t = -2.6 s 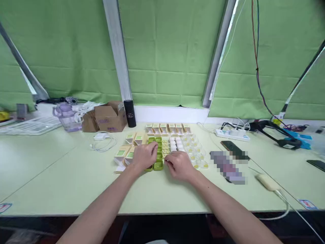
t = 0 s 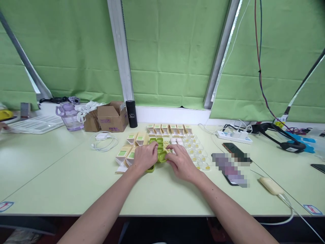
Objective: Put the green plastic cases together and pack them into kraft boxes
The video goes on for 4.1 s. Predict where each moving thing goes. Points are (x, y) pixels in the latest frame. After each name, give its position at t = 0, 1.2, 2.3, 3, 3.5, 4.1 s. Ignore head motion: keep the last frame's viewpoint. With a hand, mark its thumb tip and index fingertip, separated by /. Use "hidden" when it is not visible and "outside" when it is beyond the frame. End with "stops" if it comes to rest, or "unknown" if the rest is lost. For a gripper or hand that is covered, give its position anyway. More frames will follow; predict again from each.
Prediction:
green plastic case: (162, 157) (169, 140) (169, 141) (168, 141) (169, 142) (172, 141)
left hand: (155, 147)/(156, 147) (164, 144)/(166, 136) (165, 145)/(166, 138) (165, 143)/(165, 143) (166, 142)/(166, 151) (166, 147)/(166, 135)
right hand: (170, 159)/(165, 161) (173, 143)/(175, 133) (174, 143)/(174, 136) (172, 148)/(172, 135) (170, 147)/(171, 139) (173, 145)/(174, 139)

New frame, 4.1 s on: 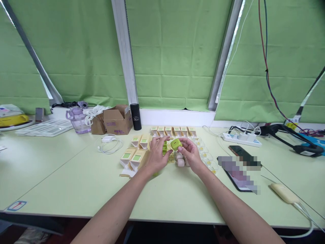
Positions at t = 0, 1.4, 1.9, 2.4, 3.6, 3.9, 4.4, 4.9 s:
green plastic case: (176, 144) (165, 142) (166, 142) (166, 141) (169, 144) (170, 145) (171, 145) (172, 146)
right hand: (177, 147)/(178, 141) (175, 164)/(173, 162) (174, 164)/(173, 161) (175, 156)/(172, 158) (180, 143)/(180, 142) (180, 142)/(182, 142) (178, 146)/(178, 144) (179, 148)/(174, 147)

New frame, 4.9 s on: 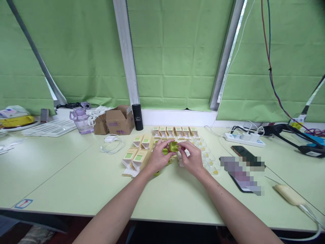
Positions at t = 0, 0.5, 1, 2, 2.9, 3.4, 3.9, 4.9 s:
left hand: (174, 152)/(175, 140) (174, 153)/(175, 141) (174, 154)/(177, 143) (174, 156)/(178, 143) (174, 154)/(175, 141) (170, 147)/(172, 146) (171, 147)/(171, 149) (171, 147)/(171, 149)
right hand: (180, 148)/(175, 147) (181, 149)/(176, 148) (181, 149)/(176, 147) (181, 150)/(175, 153) (179, 154)/(173, 142) (180, 151)/(177, 140) (177, 153)/(175, 143) (176, 153)/(175, 143)

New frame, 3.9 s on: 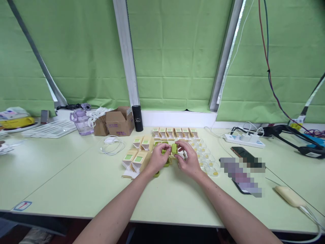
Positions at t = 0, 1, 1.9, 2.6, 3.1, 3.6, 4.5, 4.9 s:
left hand: (171, 148)/(172, 150) (171, 148)/(171, 150) (171, 148)/(170, 150) (170, 148)/(169, 150) (168, 146)/(168, 148) (172, 153)/(175, 143) stops

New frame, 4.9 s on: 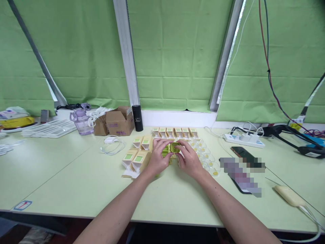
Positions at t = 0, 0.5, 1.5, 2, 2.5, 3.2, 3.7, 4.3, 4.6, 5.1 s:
green plastic case: (175, 147) (175, 147) (176, 144) (174, 148) (168, 142) (168, 142) (168, 142) (169, 145) stops
white rounded plastic piece: hidden hidden hidden (182, 164) (182, 164) (180, 163) (180, 146) (181, 145) (182, 146) (180, 144)
left hand: (171, 152)/(174, 142) (172, 151)/(174, 142) (171, 146)/(172, 141) (171, 152)/(176, 143) (170, 148)/(168, 138) (171, 147)/(166, 138) (171, 148)/(166, 138) (172, 152)/(168, 141) stops
right hand: (178, 152)/(173, 148) (178, 152)/(172, 149) (180, 147)/(177, 145) (179, 147)/(177, 149) (182, 156)/(182, 156) (184, 166)/(181, 162) (183, 145)/(181, 144) (181, 148)/(183, 143) (179, 150)/(182, 143) (181, 147)/(180, 142)

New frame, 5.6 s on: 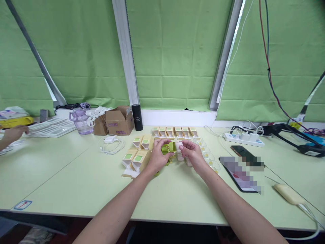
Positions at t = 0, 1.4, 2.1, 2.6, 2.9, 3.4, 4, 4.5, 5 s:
left hand: (172, 153)/(171, 142) (174, 152)/(173, 142) (172, 149)/(173, 137) (172, 146)/(172, 137) (174, 147)/(174, 140) (174, 148)/(175, 142) (175, 148)/(174, 142) (177, 150)/(175, 142) (177, 149)/(175, 142)
right hand: (178, 146)/(179, 144) (177, 145)/(176, 142) (176, 146)/(177, 145) (175, 149)/(178, 142) (174, 153)/(173, 143) (175, 152)/(171, 145) stops

